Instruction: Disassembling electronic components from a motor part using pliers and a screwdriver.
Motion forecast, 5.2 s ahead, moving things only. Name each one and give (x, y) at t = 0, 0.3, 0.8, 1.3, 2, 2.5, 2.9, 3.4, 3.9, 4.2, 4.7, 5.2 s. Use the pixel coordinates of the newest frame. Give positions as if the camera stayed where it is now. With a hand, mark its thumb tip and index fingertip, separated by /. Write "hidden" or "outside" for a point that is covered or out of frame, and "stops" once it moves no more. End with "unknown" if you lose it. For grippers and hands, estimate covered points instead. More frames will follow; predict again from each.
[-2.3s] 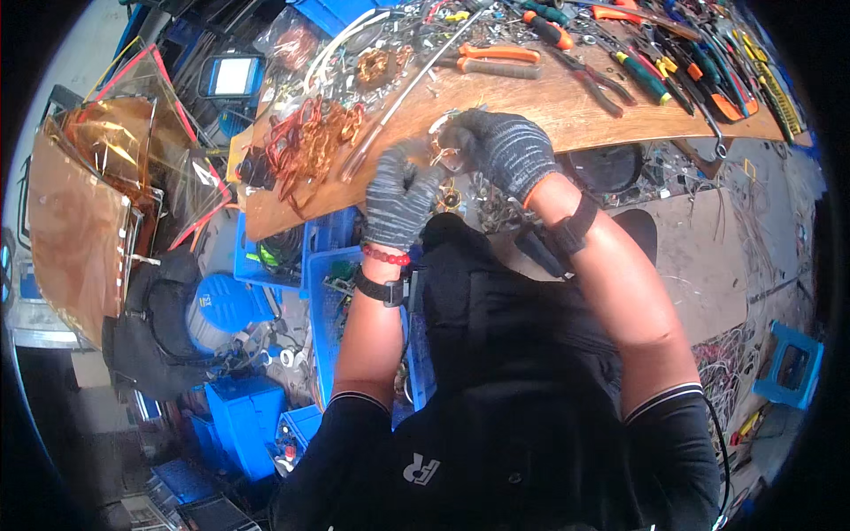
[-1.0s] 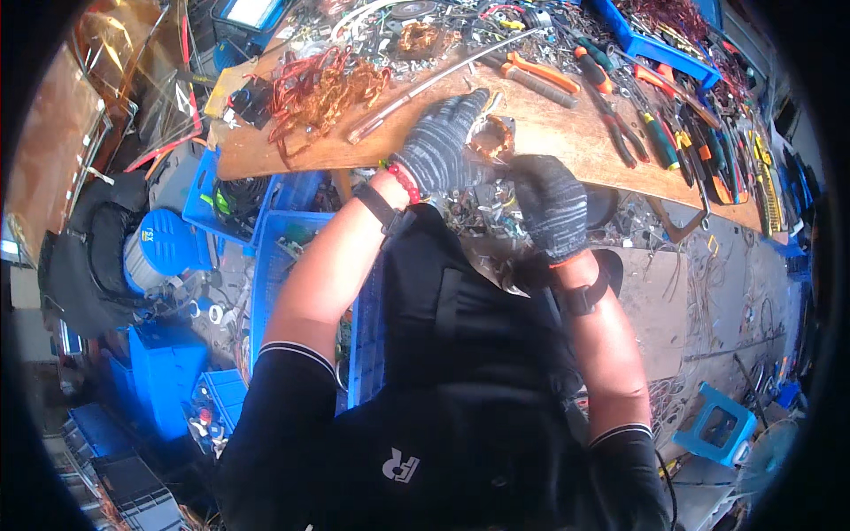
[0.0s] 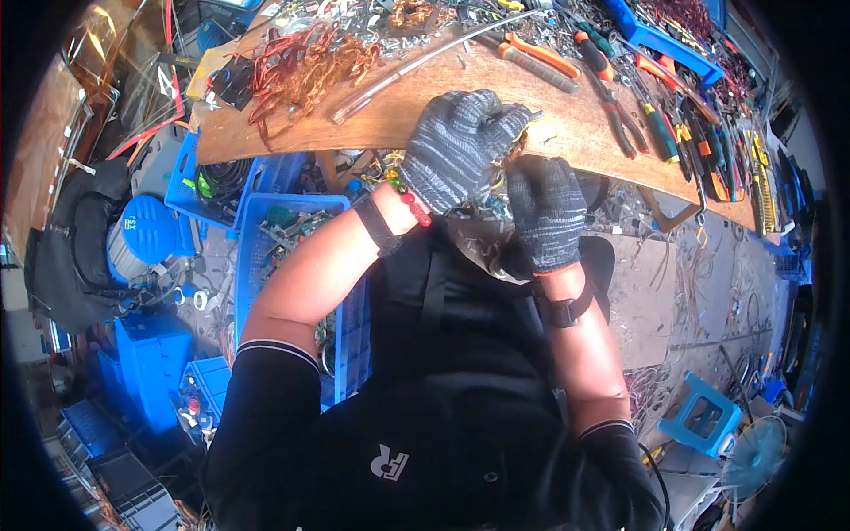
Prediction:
motor stator with copper windings: (511, 146) (518, 143) (490, 117) (490, 121) (491, 119) (492, 119) (492, 115) (495, 113) (499, 113) stops
red-handled needle-nose pliers: (615, 113) (615, 113) (615, 113) (615, 113) (615, 113) (615, 113) (615, 113) (615, 113) (615, 113) (615, 113) (615, 113) (631, 104)
left hand: (498, 145)/(531, 114) (511, 146)/(540, 113) (497, 146)/(479, 78) (489, 144)/(477, 81) (463, 116)/(471, 84) (492, 146)/(479, 81) (497, 147)/(477, 75) (495, 153)/(471, 71) (494, 145)/(475, 82) (496, 144)/(478, 81) (496, 145)/(468, 74) (497, 153)/(475, 81)
right hand: (515, 176)/(523, 168) (513, 166)/(520, 164) (536, 166)/(548, 144) (513, 166)/(520, 155) (451, 178)/(457, 168) (645, 153)/(639, 166) (603, 172)/(593, 167) (556, 198)/(564, 196) (554, 212)/(557, 200) (554, 201)/(557, 193) (626, 142)/(646, 136) (633, 122)/(644, 126)

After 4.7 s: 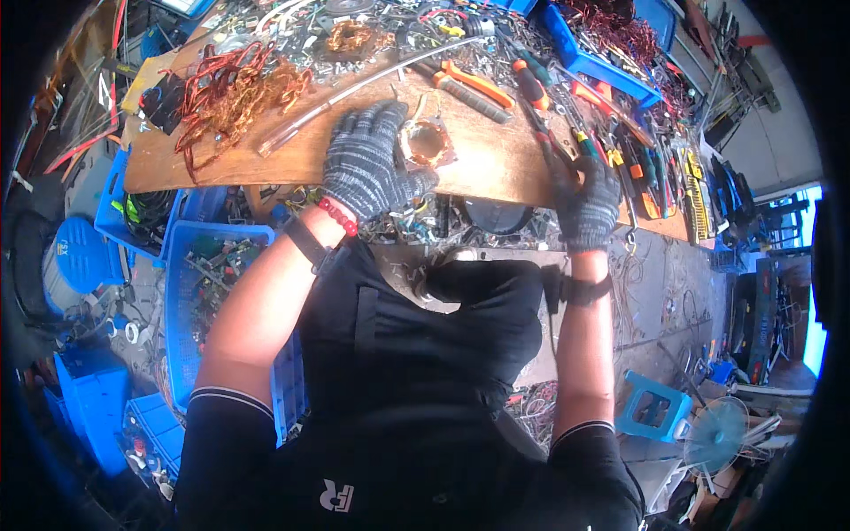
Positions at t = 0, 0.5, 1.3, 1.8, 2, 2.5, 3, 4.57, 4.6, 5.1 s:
motor stator with copper windings: (426, 142) (432, 145) (434, 159) (429, 157) stops
red-handled needle-nose pliers: (550, 146) (564, 133) (443, 213) (443, 204) (449, 195) (476, 166) (477, 153) (459, 201) (454, 201) (439, 198)
left hand: (423, 177)/(400, 103) (424, 185)/(407, 110) (417, 186)/(425, 125) (418, 188)/(419, 121) (416, 184)/(409, 122) (420, 182)/(403, 110) (420, 187)/(413, 118) (418, 179)/(409, 124) (418, 179)/(411, 125) (416, 177)/(416, 122)
right hand: (556, 170)/(577, 164) (565, 149)/(576, 152) (443, 259)/(430, 249) (446, 253)/(427, 231) (449, 229)/(430, 215) (491, 189)/(493, 178) (487, 176)/(496, 167) (457, 239)/(440, 217) (461, 234)/(441, 213) (453, 222)/(421, 208)

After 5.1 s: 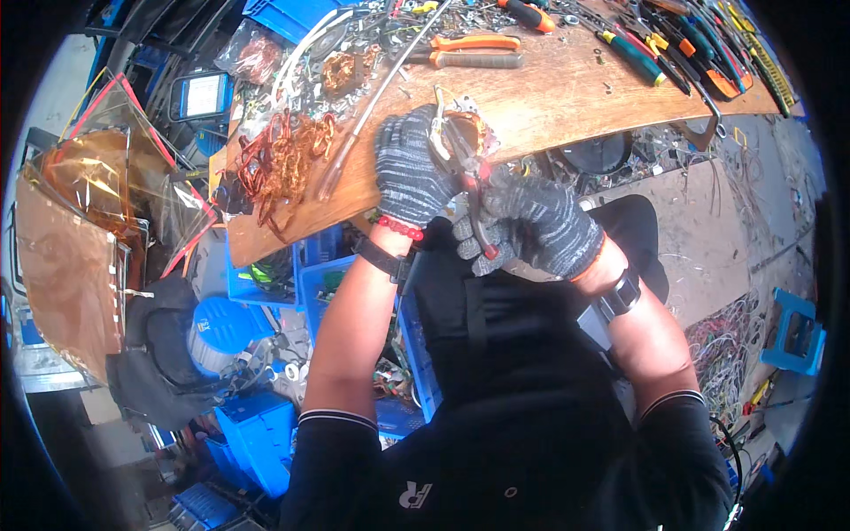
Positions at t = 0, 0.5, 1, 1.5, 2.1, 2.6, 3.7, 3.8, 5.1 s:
motor stator with copper windings: (464, 135) (459, 136) (468, 132) (463, 118) (476, 139) (475, 136) (474, 142) stops
red-handled needle-nose pliers: (474, 178) (451, 181) (478, 160) (495, 201) (489, 198) (486, 194) (500, 196) (501, 196) (475, 205)
left hand: (467, 159)/(435, 112) (451, 159)/(422, 115) (468, 167)/(439, 118) (461, 149)/(438, 113) (490, 167)/(469, 112) (487, 172)/(465, 107) (485, 175)/(465, 116) stops
right hand: (498, 195)/(466, 193) (454, 220)/(435, 216) (475, 200)/(463, 186) (497, 240)/(485, 235) (496, 244)/(477, 236) (499, 226)/(480, 225) (514, 221)/(495, 230) (516, 221)/(497, 232) (482, 233)/(461, 226)

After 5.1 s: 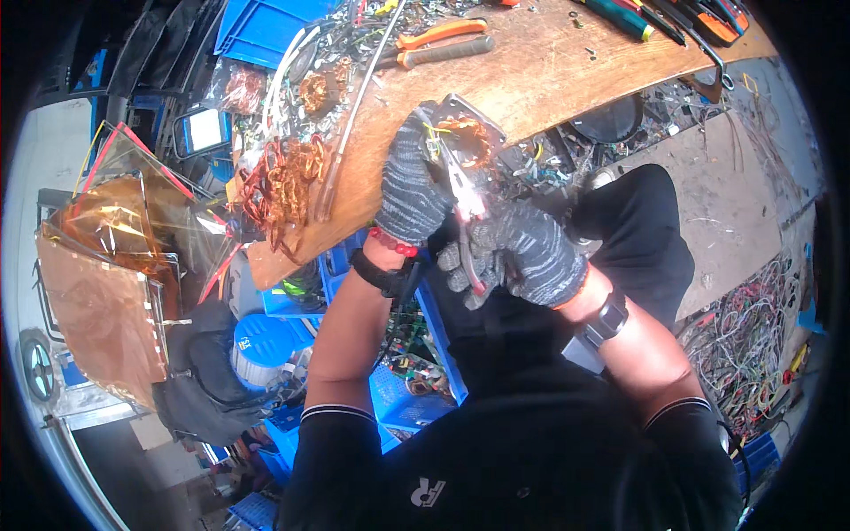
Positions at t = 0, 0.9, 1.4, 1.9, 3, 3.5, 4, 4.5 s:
red-handled needle-nose pliers: (467, 207) (462, 207) (502, 176) (481, 201) (462, 193) (483, 182) (484, 181) (479, 187)
left hand: (479, 173)/(443, 114) (462, 163)/(451, 119) (482, 174)/(452, 115) (488, 176)/(462, 125) (456, 144)/(448, 113) (478, 169)/(448, 109) (468, 130)/(454, 104) (423, 112)/(450, 108)
right hand: (478, 236)/(458, 231) (485, 227)/(446, 228) (530, 197)/(529, 182) (505, 227)/(489, 211) (477, 218)/(461, 209) (486, 200)/(493, 194) (480, 206)/(473, 180) (492, 220)/(472, 193)

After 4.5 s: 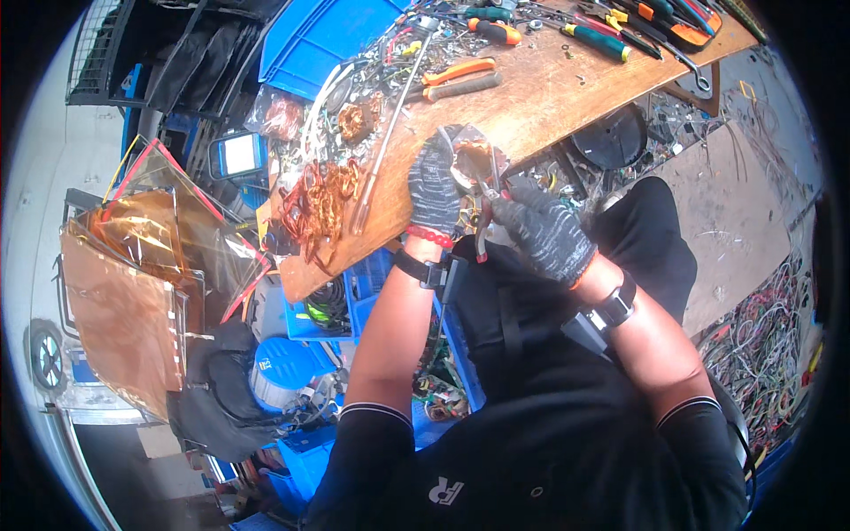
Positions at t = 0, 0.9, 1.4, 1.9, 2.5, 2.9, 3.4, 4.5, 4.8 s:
motor stator with copper windings: (475, 159) (464, 160) (463, 160) (464, 158) (463, 158) (470, 159) (458, 166) (461, 135) (473, 135)
red-handled needle-nose pliers: (494, 199) (488, 206) (486, 203) (483, 198) (474, 204) (484, 187) (472, 192) (508, 135) (489, 121)
left hand: (445, 136)/(468, 134) (421, 143)/(441, 133) (421, 142)/(443, 127) (433, 140)/(449, 130) (450, 143)/(453, 133) (440, 143)/(451, 133) (429, 150)/(437, 134) (456, 125)/(451, 114) (471, 128)/(457, 117)
right hand: (506, 229)/(488, 204) (498, 222)/(502, 218) (495, 215)/(502, 219) (496, 211)/(495, 206) (496, 219)/(488, 209) (486, 205)/(486, 197) (479, 215)/(479, 207) (532, 166)/(526, 144) (517, 133)/(512, 114)

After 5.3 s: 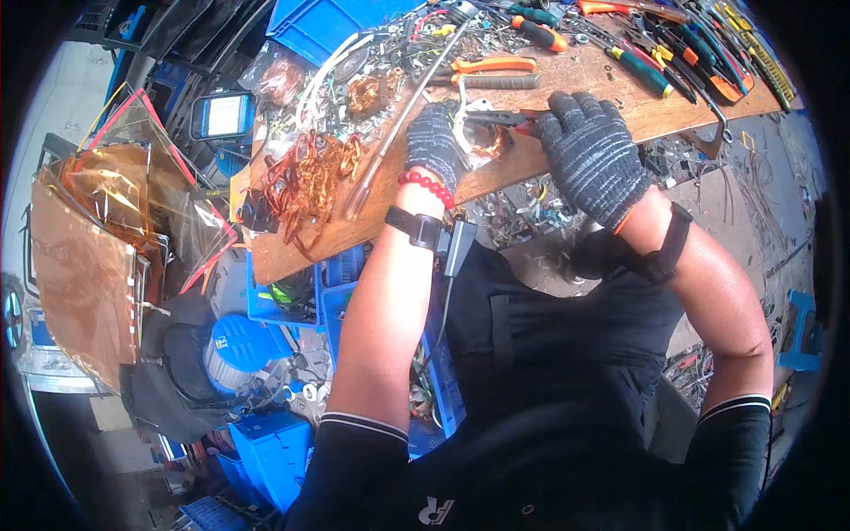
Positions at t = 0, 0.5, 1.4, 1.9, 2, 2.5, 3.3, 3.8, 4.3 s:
red-handled needle-nose pliers: (523, 122) (519, 123) (523, 120) (512, 176) (496, 195) (544, 148) (528, 126) (511, 182) (538, 269)
left hand: (471, 135)/(460, 110) (486, 129)/(473, 115) (485, 145)/(473, 118) (481, 135)/(482, 117) (482, 135)/(484, 117) (490, 140)/(477, 110) stops
right hand: (552, 143)/(544, 115) (545, 148)/(543, 123) (551, 137)/(553, 119) (531, 208)/(522, 223) (508, 243)/(499, 241) (560, 172)/(566, 158) (553, 147)/(558, 132) (529, 207)/(509, 210) (558, 288)/(538, 293)

